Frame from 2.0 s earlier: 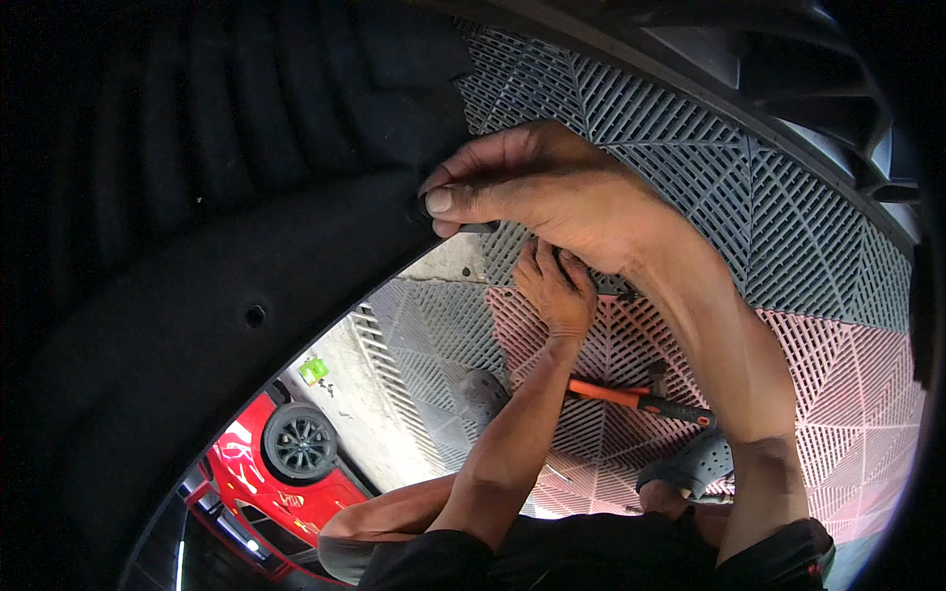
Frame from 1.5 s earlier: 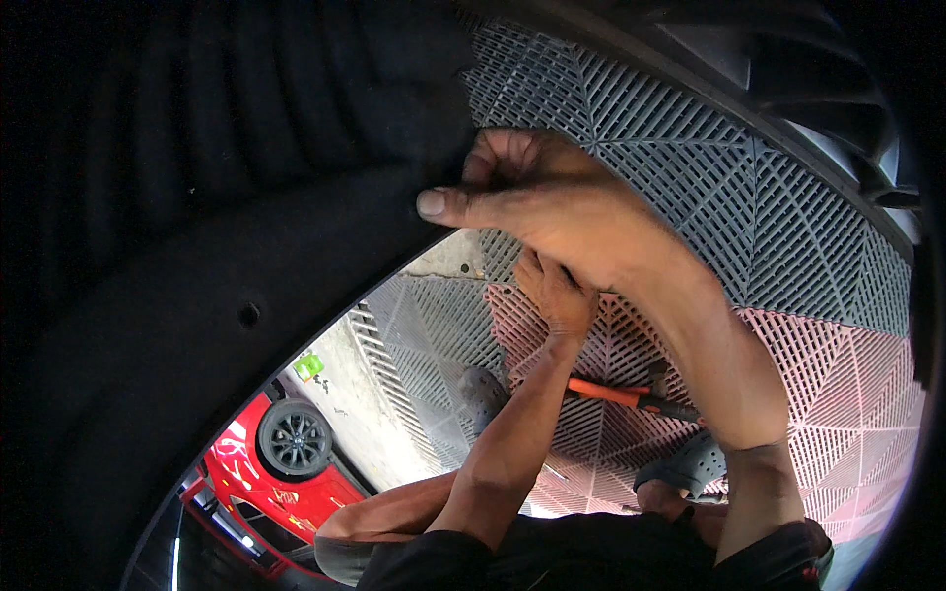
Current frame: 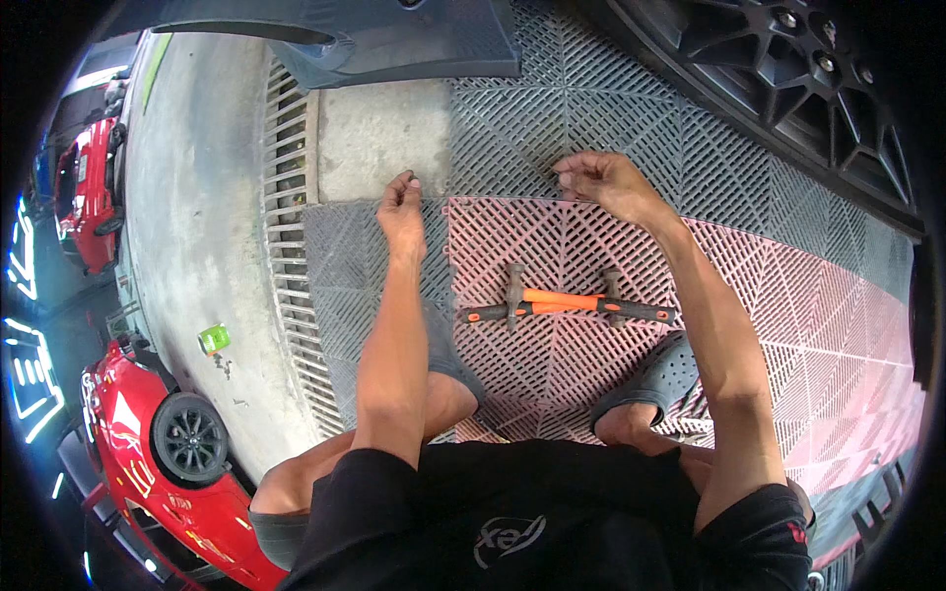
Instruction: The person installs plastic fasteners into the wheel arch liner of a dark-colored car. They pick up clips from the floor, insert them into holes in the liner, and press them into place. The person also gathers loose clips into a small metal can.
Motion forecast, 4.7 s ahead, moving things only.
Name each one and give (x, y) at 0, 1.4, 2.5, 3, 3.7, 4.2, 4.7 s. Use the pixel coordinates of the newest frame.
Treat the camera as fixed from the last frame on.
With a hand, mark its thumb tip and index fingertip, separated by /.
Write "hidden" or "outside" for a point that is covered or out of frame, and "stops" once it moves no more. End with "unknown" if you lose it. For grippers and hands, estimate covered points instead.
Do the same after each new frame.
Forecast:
black plastic push clip: (411, 179) (641, 40) (690, 31) outside outside outside (653, 15)
left hand: (414, 181)/(414, 177) (520, 146)/(517, 143) (534, 152)/(527, 148) (556, 161)/(550, 155) (558, 166)/(553, 161) (532, 156)/(527, 153) (511, 99)/(501, 87)
right hand: (565, 181)/(556, 172) (571, 59)/(546, 50) (604, 67)/(574, 52) outside outside outside (542, 74)/(527, 69)

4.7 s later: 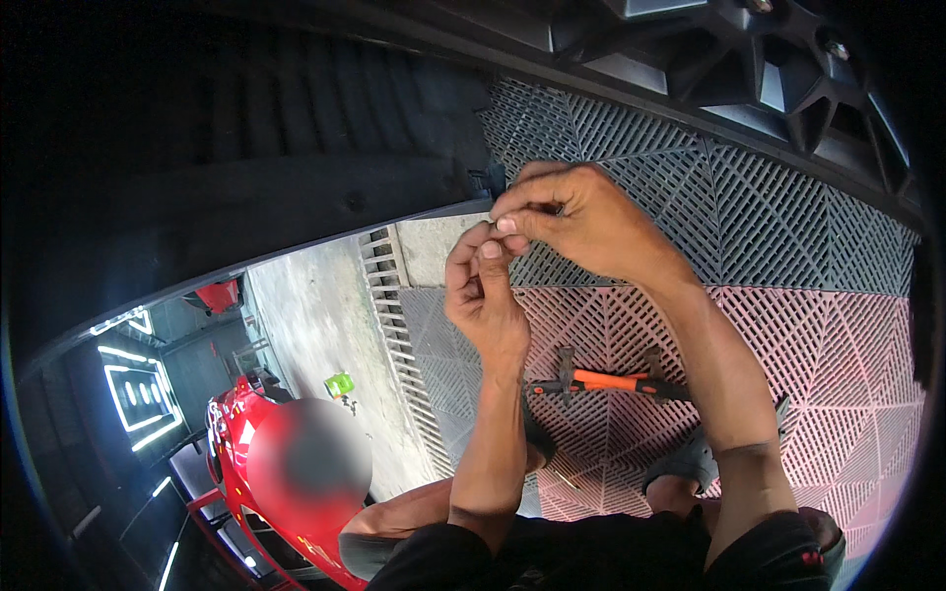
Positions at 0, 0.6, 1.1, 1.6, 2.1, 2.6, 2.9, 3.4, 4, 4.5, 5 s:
black plastic push clip: (492, 228) (376, 197) (374, 201) (480, 166) (507, 218) (490, 236) (429, 188) (369, 195) (362, 199) (356, 199) hidden
left hand: (492, 246)/(487, 227) (603, 285)/(556, 259) (598, 281)/(551, 260) (574, 270)/(541, 252) (498, 228)/(492, 210) (463, 238)/(478, 238) (480, 235)/(496, 223) (598, 284)/(549, 260) stops
right hand: (504, 224)/(498, 210) (381, 197)/(373, 192) (377, 200)/(374, 194) (501, 161)/(470, 163) (529, 210)/(499, 209) (504, 241)/(484, 226) (440, 197)/(435, 185) (378, 198)/(375, 186) (379, 194)/(372, 189) (363, 192)/(372, 178) (381, 189)/(410, 167)

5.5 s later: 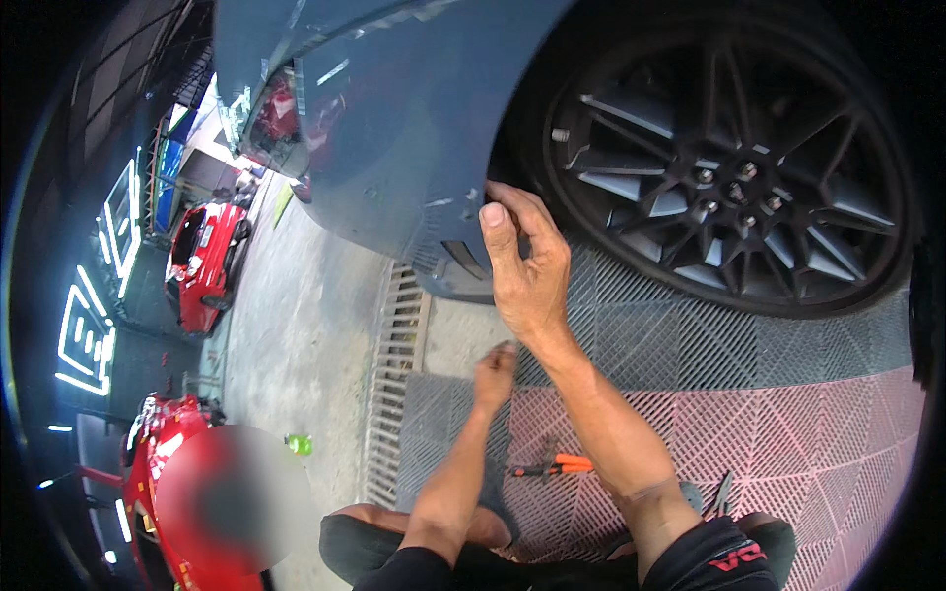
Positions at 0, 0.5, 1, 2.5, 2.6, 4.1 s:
left hand: (512, 346)/(512, 347) (296, 211)/(295, 195) (423, 156)/(367, 110) (219, 150)/(235, 123) (202, 137)/(214, 112) (229, 96)/(261, 93)
right hand: (486, 212)/(489, 188) outside/(555, 2) outside (435, 131)/(549, 36) (424, 165)/(516, 75) (540, 250)/(605, 224)

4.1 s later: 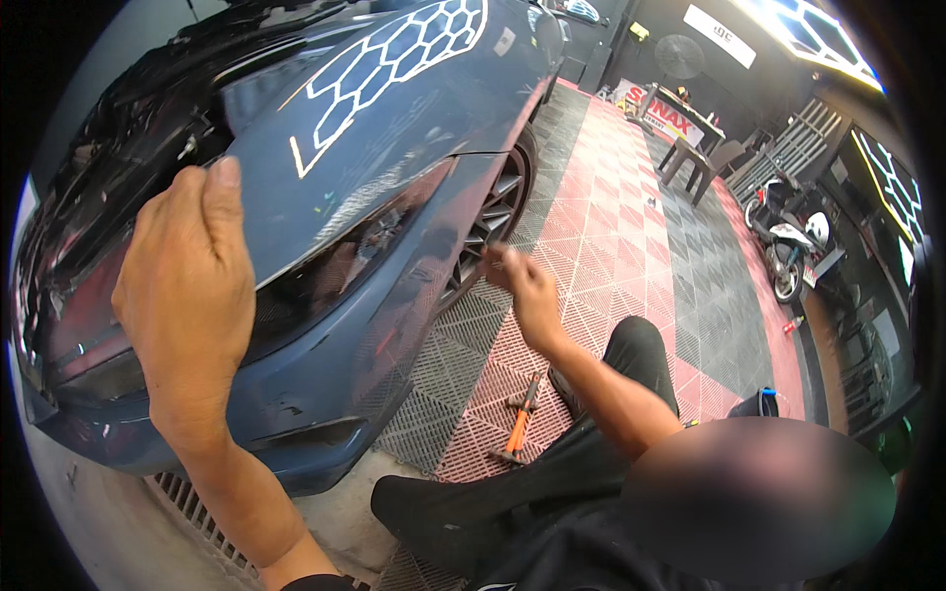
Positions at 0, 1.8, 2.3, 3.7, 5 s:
left hand: (225, 167)/(204, 207) (53, 314)/(35, 301) (107, 335)/(106, 368) outside unknown
right hand: (512, 249)/(491, 246) (550, 387)/(534, 381) (590, 390)/(580, 388) (704, 461)/(696, 459) unknown

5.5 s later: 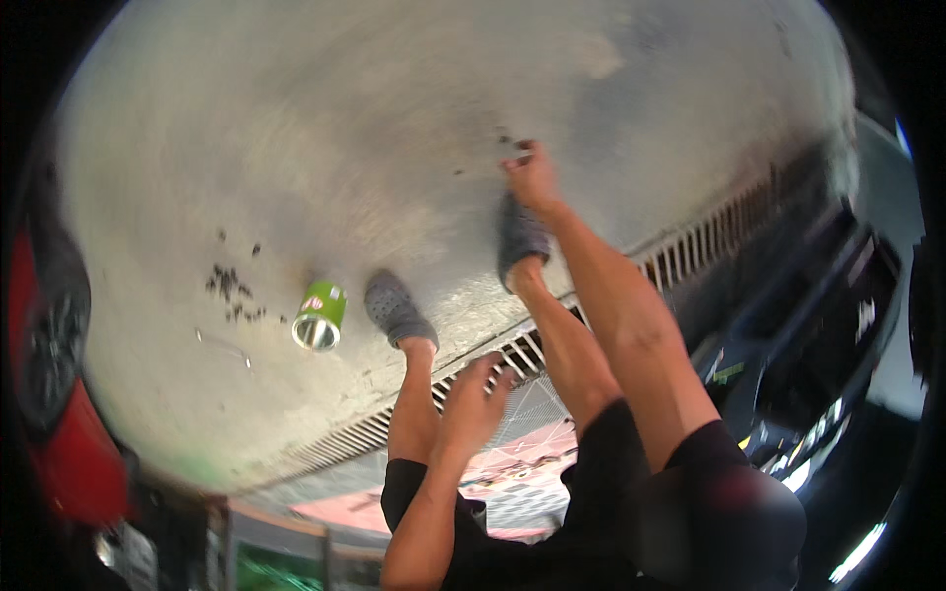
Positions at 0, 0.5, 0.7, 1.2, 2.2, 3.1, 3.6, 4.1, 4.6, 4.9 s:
black plastic push clip: (504, 140) (436, 180) (359, 228) (263, 286) stops
black plastic push clip: (256, 250) (256, 250) (256, 250) (256, 250) (331, 412) (332, 412) (334, 413) stops
left hand: (511, 372)/(499, 357) (493, 359)/(487, 344) (469, 377)/(464, 362) (430, 402)/(430, 382) (349, 414)/(345, 404) (354, 410)/(356, 405) (356, 412)/(356, 406) (350, 417)/(348, 410) (352, 417)/(351, 411) (342, 420)/(348, 410)
right hand: (503, 160)/(520, 146) (448, 184)/(443, 178) (365, 225)/(363, 217) (296, 245)/(295, 230) (339, 406)/(347, 403) (351, 404)/(350, 400) (355, 406)/(350, 403) (349, 411)/(344, 407) (350, 409)/(344, 407) (347, 418)/(335, 413)

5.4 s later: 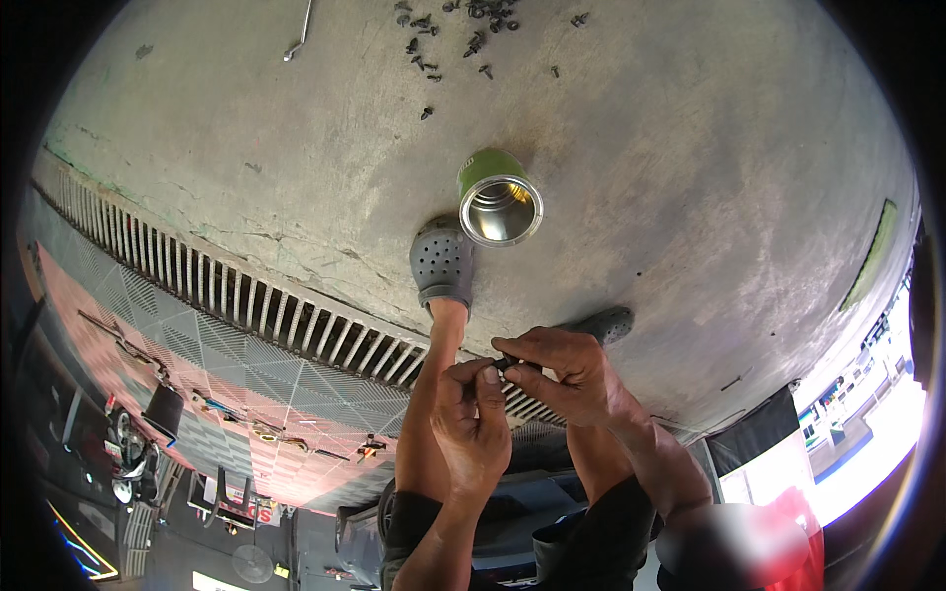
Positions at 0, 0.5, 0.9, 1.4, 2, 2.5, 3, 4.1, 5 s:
black plastic push clip: (504, 363) (516, 367) (515, 365) (520, 360) (513, 359) (516, 357) (517, 355) (516, 358) (531, 362)
black plastic push clip: hidden hidden hidden hidden hidden hidden hidden (499, 10) (535, 30)
left hand: (491, 375)/(488, 371) (517, 374)/(518, 361) (509, 369)/(510, 368) (512, 364)/(514, 365) (507, 363)/(508, 359) (512, 363)/(512, 360) (512, 360)/(512, 357) (512, 364)/(510, 360) (529, 366)/(526, 356)
right hand: (514, 375)/(500, 345) (522, 365)/(513, 360) (548, 246)/(544, 262) (495, 84)/(501, 87) (508, 55)/(529, 42) (488, 54)/(512, 19) (455, 60)/(477, 27) (497, 9)/(500, 1) (538, 39)/(539, 28)

